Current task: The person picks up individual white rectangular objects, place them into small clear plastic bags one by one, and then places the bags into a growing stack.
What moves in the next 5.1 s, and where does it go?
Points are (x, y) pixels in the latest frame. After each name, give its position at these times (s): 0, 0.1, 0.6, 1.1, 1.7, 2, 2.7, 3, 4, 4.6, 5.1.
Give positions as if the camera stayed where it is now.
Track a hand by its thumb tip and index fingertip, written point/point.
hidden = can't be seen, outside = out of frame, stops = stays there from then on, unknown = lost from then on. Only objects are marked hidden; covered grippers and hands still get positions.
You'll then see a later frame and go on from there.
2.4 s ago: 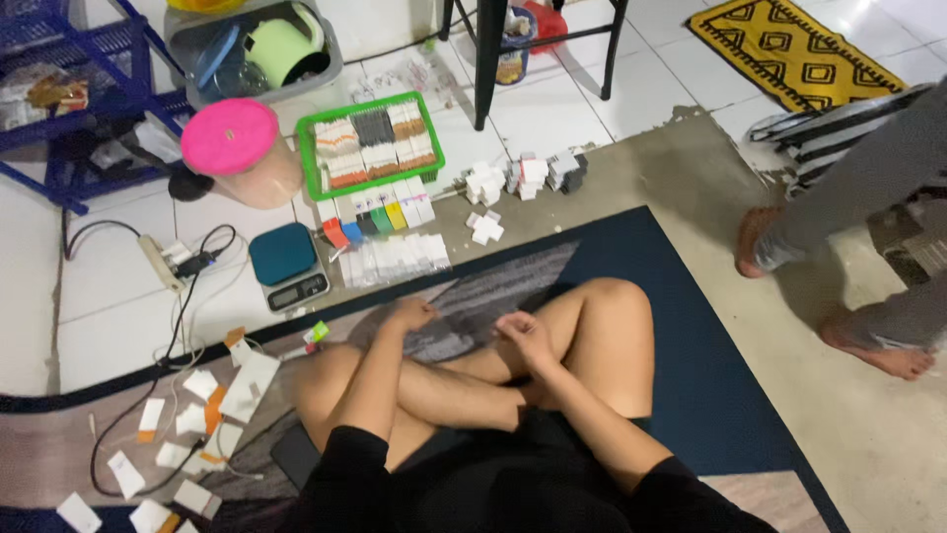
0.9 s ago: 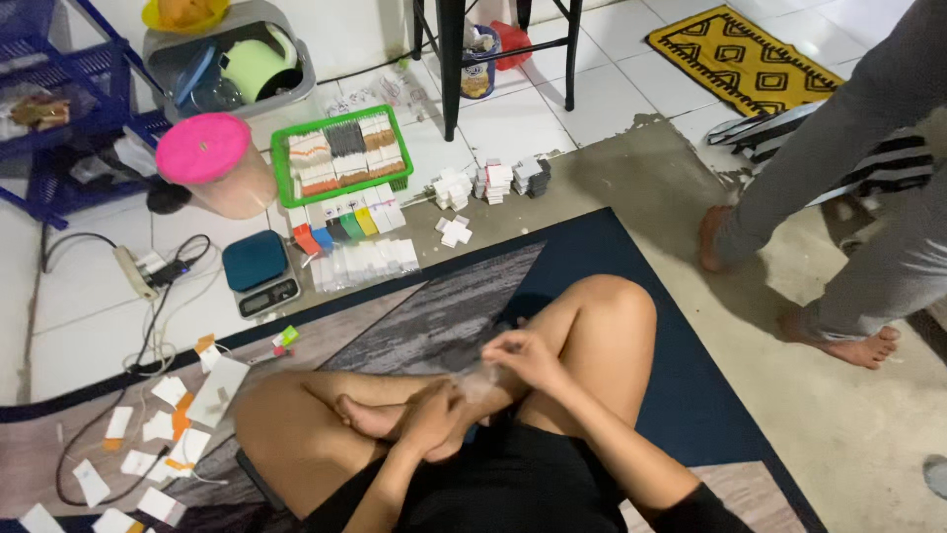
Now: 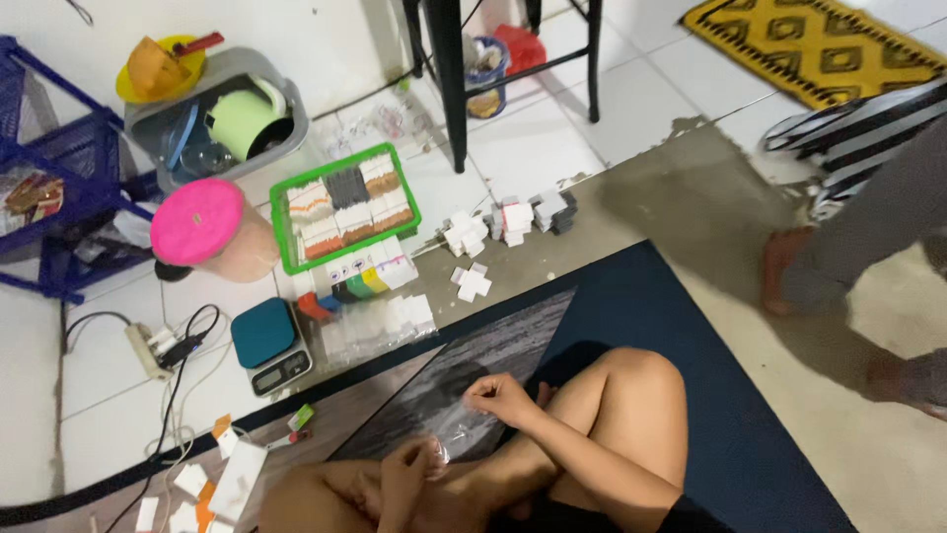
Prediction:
small clear plastic bag: (460, 429) (454, 424) (460, 403) (463, 403) (449, 400) (442, 401) (424, 414) (422, 415) (419, 423) (421, 366) (418, 316)
white rectangular card packet: (472, 281) (472, 281) (472, 281) (466, 285) (474, 321) (474, 365) (433, 379) (417, 398) (419, 426) (426, 367) (419, 313)
left hand: (433, 443)/(438, 444) (432, 433)/(432, 431) (447, 398)/(451, 401) (451, 388)/(455, 394) (434, 385)/(441, 389) (424, 391)/(432, 398) (418, 430)/(420, 424) (421, 429)/(420, 425) (413, 402)/(406, 398) (429, 372)/(421, 376) (417, 323)/(403, 316)
right hand: (464, 400)/(466, 404) (459, 395)/(461, 407) (471, 374)/(466, 368) (471, 294)/(456, 280) (473, 320)/(475, 317) (478, 364)/(481, 361) (429, 385)/(434, 377) (416, 403)/(424, 396) (423, 410)/(419, 406) (440, 361)/(440, 349) (452, 338)/(448, 328)

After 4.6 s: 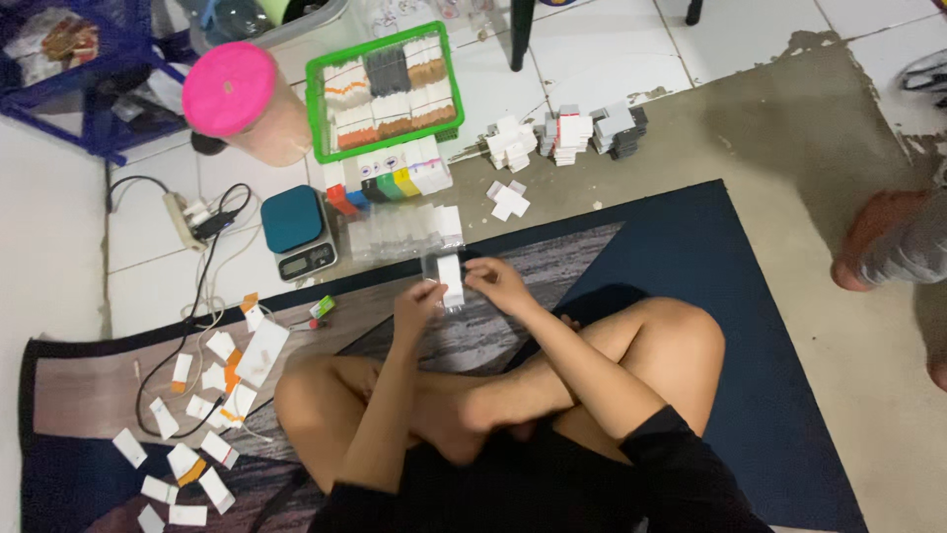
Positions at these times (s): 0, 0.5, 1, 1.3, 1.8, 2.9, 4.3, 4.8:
small clear plastic bag: (445, 278) (450, 227) (458, 223) stops
white rectangular card packet: (450, 280) (451, 224) (458, 219) stops
pack of plastic bags: (262, 352) (262, 352) (262, 352) (262, 341) (298, 290) (447, 293) (439, 339) (406, 317)
left hand: (452, 285)/(444, 288) (447, 234)/(433, 224) (281, 298)/(280, 296) (253, 355)/(245, 343) (330, 298)/(300, 293) (441, 302)/(426, 290) (442, 302)/(438, 320) (395, 278)/(392, 290)
right hand: (466, 276)/(467, 264) (482, 254)/(479, 243) (478, 266)/(473, 255) (484, 270)/(482, 265) (456, 284)/(455, 278) (464, 278)/(479, 287) (447, 317)/(462, 325) (437, 369)/(455, 367)

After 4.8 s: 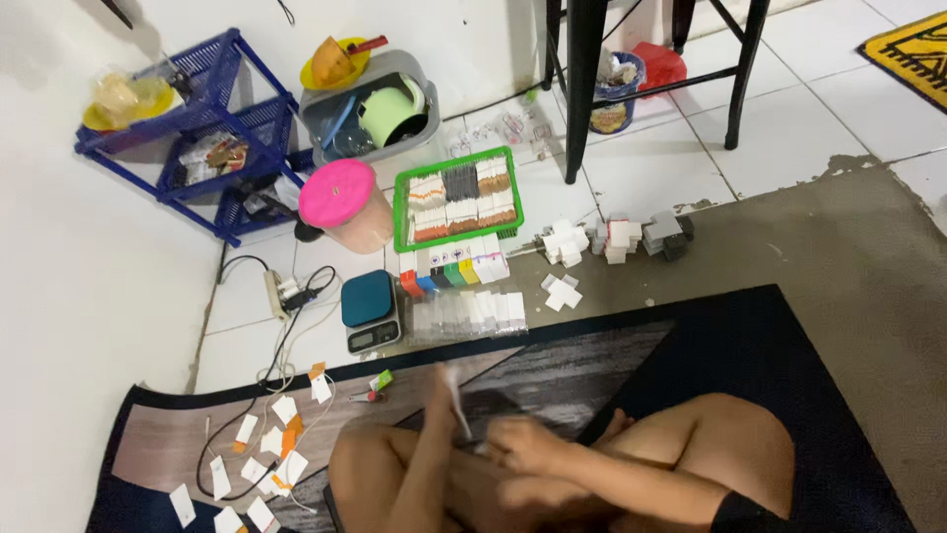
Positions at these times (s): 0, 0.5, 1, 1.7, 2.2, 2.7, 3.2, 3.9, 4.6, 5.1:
pack of plastic bags: (456, 400) (482, 372) (505, 380) (503, 385) (500, 399) (499, 399) (501, 401) (509, 409) (487, 407) (427, 387)
thin stack of clear bags: hidden hidden hidden hidden hidden hidden hidden hidden (523, 357) (536, 382)
left hand: (449, 360)/(445, 372) (460, 332)/(466, 341) (489, 348)/(496, 366) (482, 349)/(491, 364) (488, 355)/(497, 369) (486, 352)/(497, 366) (489, 355)/(499, 370) (500, 379)/(497, 382) (476, 370)/(477, 384) (435, 371)/(416, 373)
right hand: (486, 449)/(503, 450) (524, 349)/(514, 357) (509, 382)/(518, 394) (506, 378)/(529, 390) (505, 395)/(508, 386) (505, 392)/(505, 388) (507, 394)/(506, 390) (514, 393)/(511, 396) (543, 342)/(545, 357) (520, 394)/(532, 398)

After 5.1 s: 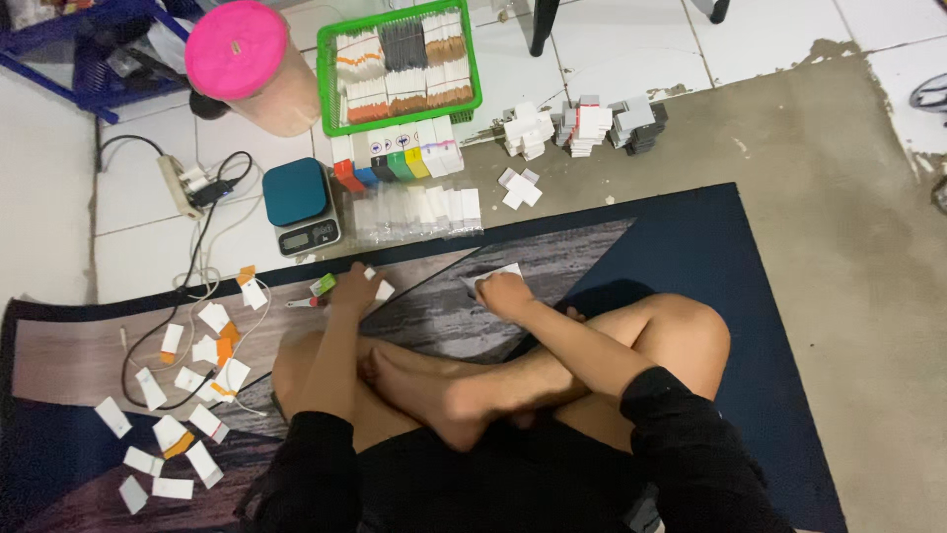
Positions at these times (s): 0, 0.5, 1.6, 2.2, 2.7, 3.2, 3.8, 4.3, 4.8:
pack of plastic bags: (377, 289) (357, 302) stops
small clear plastic bag: hidden hidden hidden hidden hidden hidden (514, 282) (481, 292) (477, 292)
left hand: (386, 272)/(364, 274) (380, 268)/(363, 263) (417, 256)/(423, 265) (372, 216)/(389, 226) (367, 209)/(384, 217) (412, 236)/(418, 250) (404, 273)/(409, 273) (462, 296)/(465, 288) (453, 291)/(456, 290)
right hand: (478, 296)/(490, 299) (475, 290)/(481, 294) (407, 265)/(403, 255) (392, 244)/(393, 238) (440, 7)/outside (491, 281)/(526, 278) (520, 272)/(527, 269) (493, 283)/(494, 282) (489, 283)/(493, 280)

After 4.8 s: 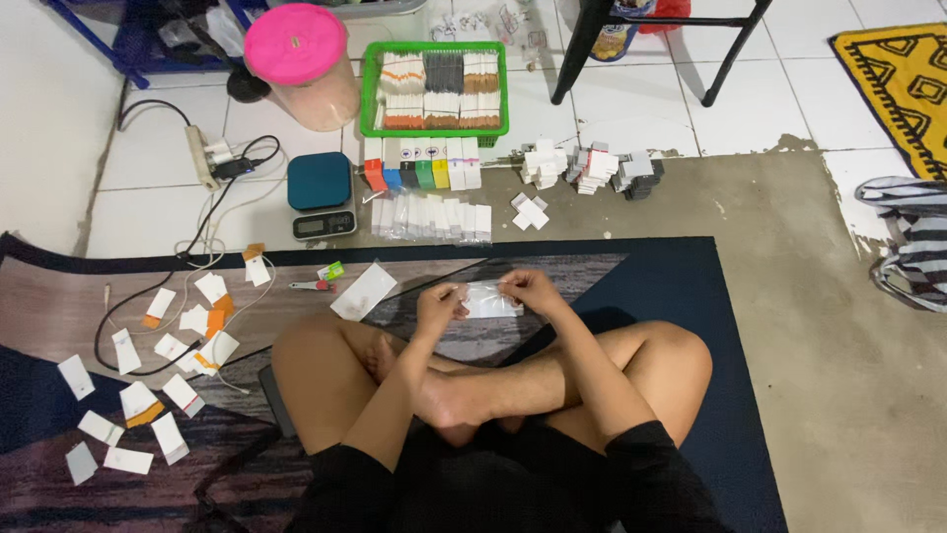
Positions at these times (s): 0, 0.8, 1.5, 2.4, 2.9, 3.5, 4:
small clear plastic bag: (485, 293) (461, 277) (468, 261) (475, 270) (479, 279) (485, 276) (485, 287)
white rectangular card packet: (530, 212) (530, 212) (528, 207) (508, 248) (502, 269) (507, 270) (506, 282)
left hand: (465, 288)/(466, 289) (461, 274)/(460, 275) (471, 270)/(469, 274) (470, 280)/(465, 279) (476, 286)/(471, 284) stops
right hand: (497, 287)/(500, 285) (532, 226)/(534, 224) (529, 216)/(536, 211) (519, 254)/(517, 249) (515, 270)/(513, 267) (520, 276)/(524, 272) (520, 285)/(520, 282)

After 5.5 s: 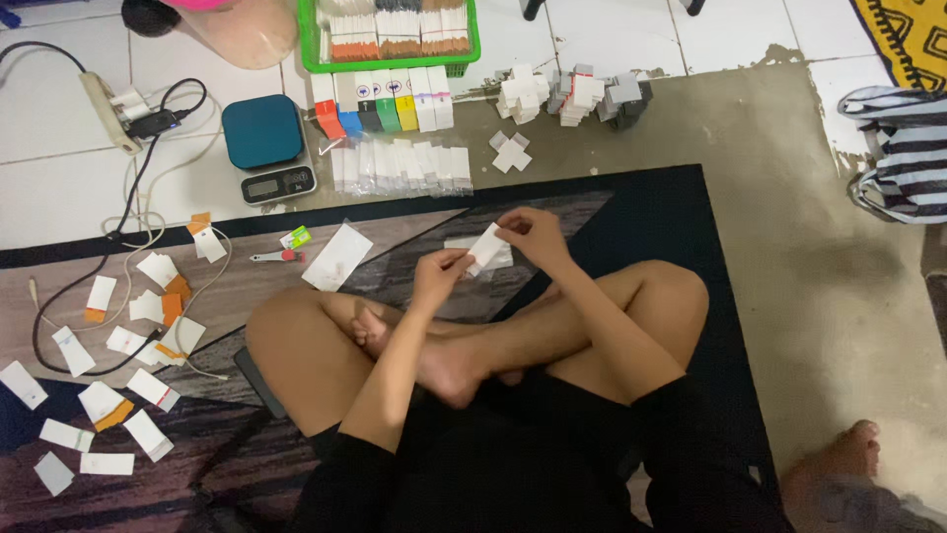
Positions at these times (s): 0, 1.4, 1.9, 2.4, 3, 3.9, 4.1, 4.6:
small clear plastic bag: (484, 250) (470, 243) (474, 178) (435, 174) stops
white rectangular card packet: (485, 249) (474, 248) (479, 175) (435, 170) stops
small clear plastic bag: hidden hidden hidden hidden hidden (467, 239) (466, 238) (444, 216)
left hand: (477, 257)/(475, 253) (470, 248)/(466, 251) (454, 237)/(446, 225) (441, 232)/(438, 226) (435, 238)/(434, 235) (441, 228)/(447, 255) (442, 235)/(445, 237) (431, 227)/(432, 229)
right hand: (496, 230)/(497, 223) (471, 250)/(471, 246) (481, 171)/(486, 172) (461, 207)/(465, 198) (502, 229)/(505, 223) (479, 232)/(483, 250) (482, 232)/(482, 233) (469, 210)/(468, 211)

